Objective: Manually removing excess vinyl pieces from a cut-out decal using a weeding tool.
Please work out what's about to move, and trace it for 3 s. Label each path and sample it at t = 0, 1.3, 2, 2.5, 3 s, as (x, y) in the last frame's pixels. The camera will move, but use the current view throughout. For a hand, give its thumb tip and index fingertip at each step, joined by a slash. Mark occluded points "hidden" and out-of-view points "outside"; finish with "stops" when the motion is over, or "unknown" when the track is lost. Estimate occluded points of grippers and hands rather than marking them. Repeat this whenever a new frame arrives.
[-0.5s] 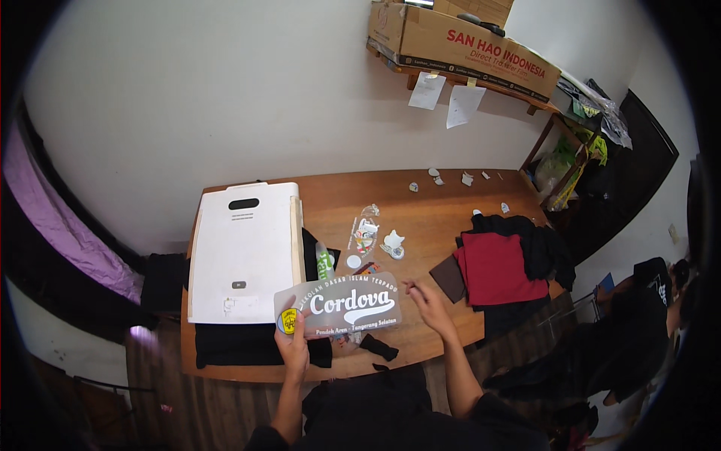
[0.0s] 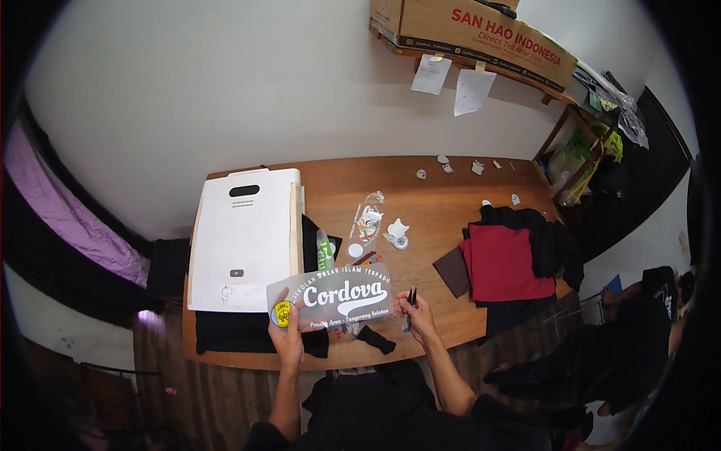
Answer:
Cordova vinyl decal sheet: (331, 299) (357, 293) (363, 297) stops
small craft knife weeding tool: (409, 309) (385, 284) hidden hidden (402, 324)
left hand: (287, 306)/(281, 290) (306, 339)/(286, 336) (272, 357)/(260, 353) (251, 317)/(253, 312) (253, 302)/(258, 303)
right hand: (399, 299)/(395, 296) (367, 286)/(373, 283) (380, 318)/(379, 305) (400, 324)/(396, 313) (370, 342)/(370, 336)

